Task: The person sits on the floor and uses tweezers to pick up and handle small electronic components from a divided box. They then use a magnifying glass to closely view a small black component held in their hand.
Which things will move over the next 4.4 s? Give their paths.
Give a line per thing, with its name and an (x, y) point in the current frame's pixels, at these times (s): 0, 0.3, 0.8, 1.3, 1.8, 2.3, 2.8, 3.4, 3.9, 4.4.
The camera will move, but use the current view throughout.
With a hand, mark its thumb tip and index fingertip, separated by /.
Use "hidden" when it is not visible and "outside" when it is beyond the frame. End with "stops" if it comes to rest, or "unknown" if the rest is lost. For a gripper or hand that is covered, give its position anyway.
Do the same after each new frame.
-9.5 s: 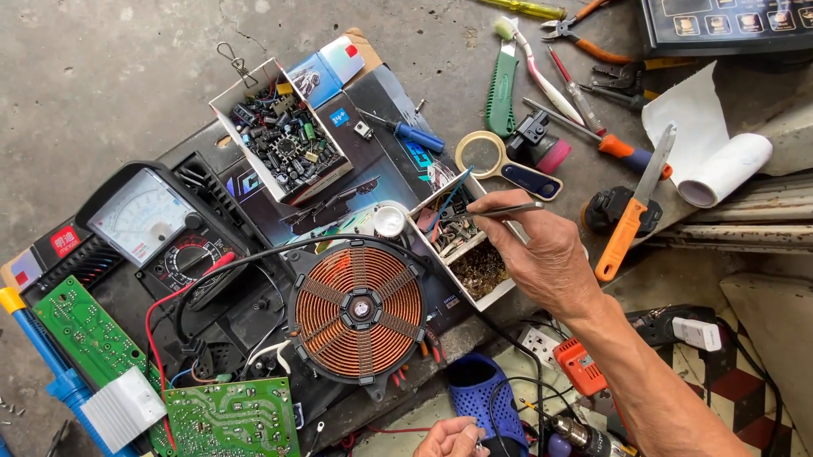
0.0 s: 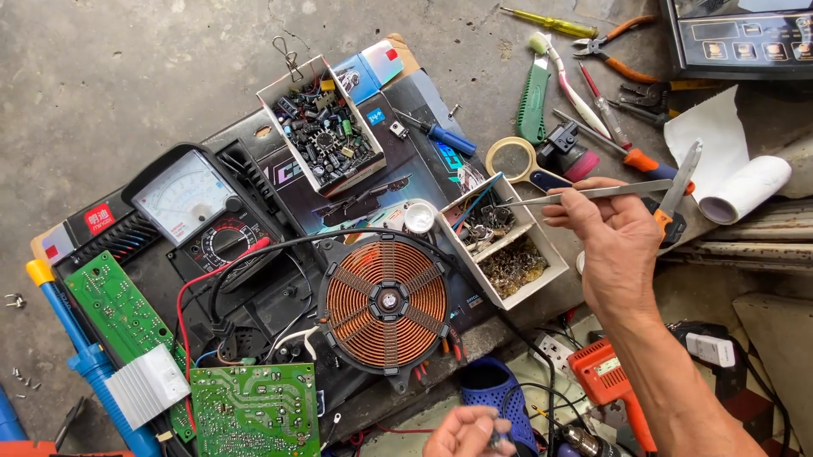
metal tweezers: (582, 194) (589, 201) (590, 206) (553, 232) (548, 241) (657, 186) (520, 211) (516, 203) (519, 217) (567, 196)
small black component: (486, 212) (489, 218) (482, 237) (516, 254) (516, 264) (504, 293) stops
left hand: (489, 412)/(498, 407) (473, 293)/(467, 276) (501, 235)/(499, 249) (525, 272)/(547, 281) (532, 275)/(520, 316) (514, 298)/(521, 333) (513, 294)/(511, 336) (516, 295)/(512, 339) (515, 297)/(511, 339) (514, 296)/(518, 332)
right hand: (567, 193)/(574, 189) (575, 201)/(580, 194) (573, 206)/(580, 199) (526, 235)/(526, 254) (516, 248)/(533, 267) (645, 165)/(597, 198) (503, 214)/(502, 215) (501, 211)/(502, 203) (503, 223)/(511, 219) (537, 196)/(545, 189)

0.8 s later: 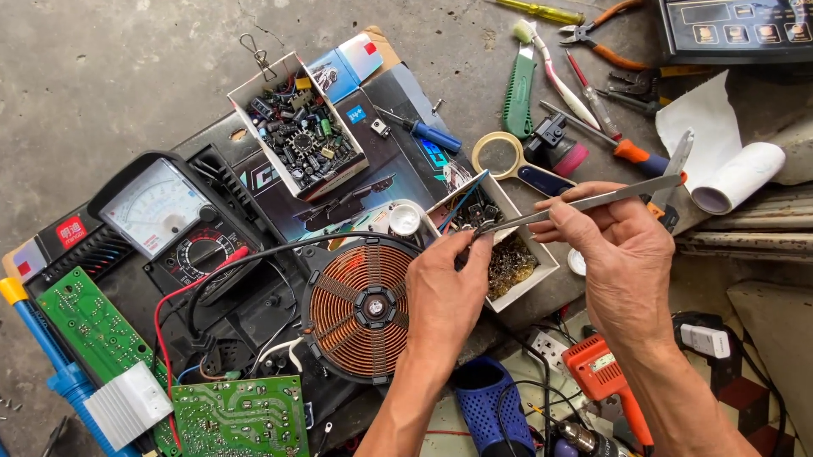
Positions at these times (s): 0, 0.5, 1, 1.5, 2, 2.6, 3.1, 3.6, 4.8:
metal tweezers: (578, 206) (540, 233) (536, 242) (646, 185) (506, 211) (501, 203) (505, 218) (554, 195) (538, 205)
small black component: (467, 240) (503, 258) (503, 267) (492, 297) stops
left hand: (487, 237)/(486, 251) (512, 278)/(535, 285) (520, 279)/(508, 322) (503, 302)/(511, 337) (502, 297)/(500, 341) (505, 298)/(502, 344) (504, 300)/(501, 343) (502, 299)/(508, 336) (505, 298)/(503, 343)
right hand: (560, 207)/(567, 198) (513, 237)/(513, 256) (504, 250)/(521, 269) (633, 163)/(585, 198) (488, 216)/(487, 217) (486, 212)/(487, 204) (489, 225)/(497, 221) (523, 196)/(531, 188) (517, 205)/(524, 201)

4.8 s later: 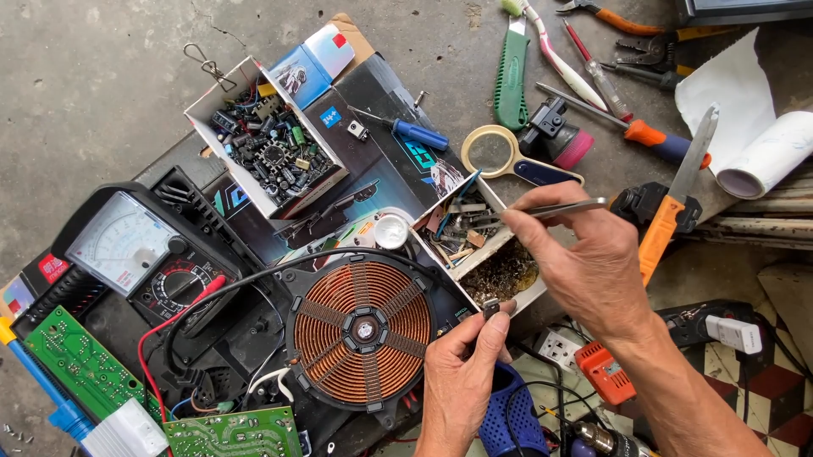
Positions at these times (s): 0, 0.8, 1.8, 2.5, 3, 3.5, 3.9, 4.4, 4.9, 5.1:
metal tweezers: (533, 215) (527, 206) (518, 203) (545, 221) (560, 222) (541, 226) (527, 208) (498, 228) (526, 234) (560, 229)
right hand: (509, 216)/(518, 210) (503, 206)/(511, 204) (499, 202)/(508, 198) (517, 219)/(520, 214) (530, 216)/(533, 211) (516, 221)/(521, 217) (505, 201)/(514, 208) (476, 219)/(478, 219) (501, 224)/(506, 218) (529, 218)/(529, 222)

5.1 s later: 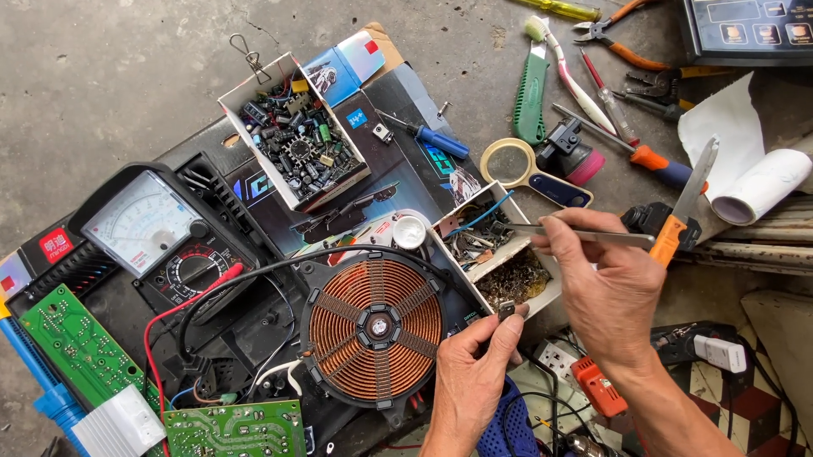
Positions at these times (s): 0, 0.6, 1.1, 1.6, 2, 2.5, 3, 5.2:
metal tweezers: (578, 236) (559, 230) (551, 222) (551, 217) (605, 221) (459, 398) (464, 356) outside
small black component: (506, 310) (508, 308) (505, 310) (504, 307) (512, 323) outside outside hidden
round copper induction coil: (379, 325) (379, 325) (379, 325) (379, 325) (379, 325) (379, 325) (379, 325) (295, 356)
left hand: (518, 320)/(513, 364) (519, 320)/(513, 365) (518, 319)/(511, 368) (515, 318)/(514, 365) (511, 335)/(524, 388) outside outside unknown
right hand: (550, 224)/(548, 228) (528, 228)/(526, 229) (536, 220)/(535, 218) (541, 209)/(543, 213) (610, 195)/(592, 210) (426, 404)/(434, 378) (422, 333)/(434, 340) outside

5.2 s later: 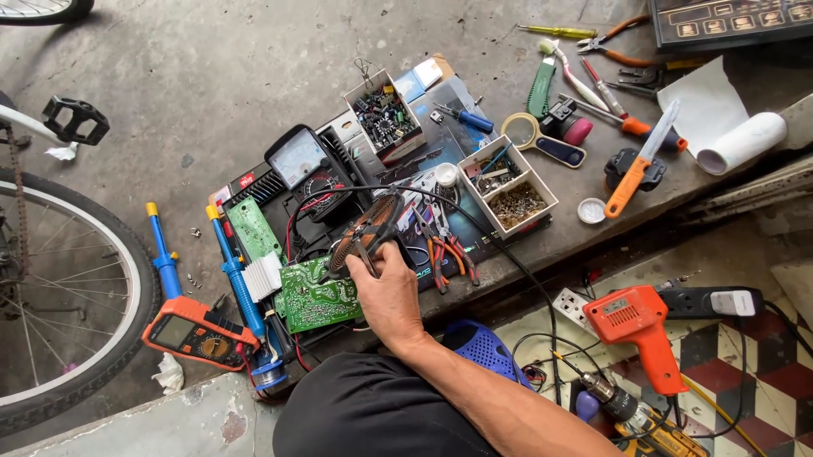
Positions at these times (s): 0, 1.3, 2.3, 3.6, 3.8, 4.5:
metal tweezers: (368, 261) hidden (525, 354) (594, 55) (583, 55) (530, 120)
small black component: hidden hidden (478, 297) (559, 27) (548, 31) (493, 109)
round copper induction coil: (366, 234) (371, 272) (386, 250) stops
right hand: (346, 259)/(363, 265) (715, 341)/(686, 283) (485, 285)/(496, 305) (571, 13)/(570, 27) (561, 16)/(556, 31) (502, 102)/(501, 96)

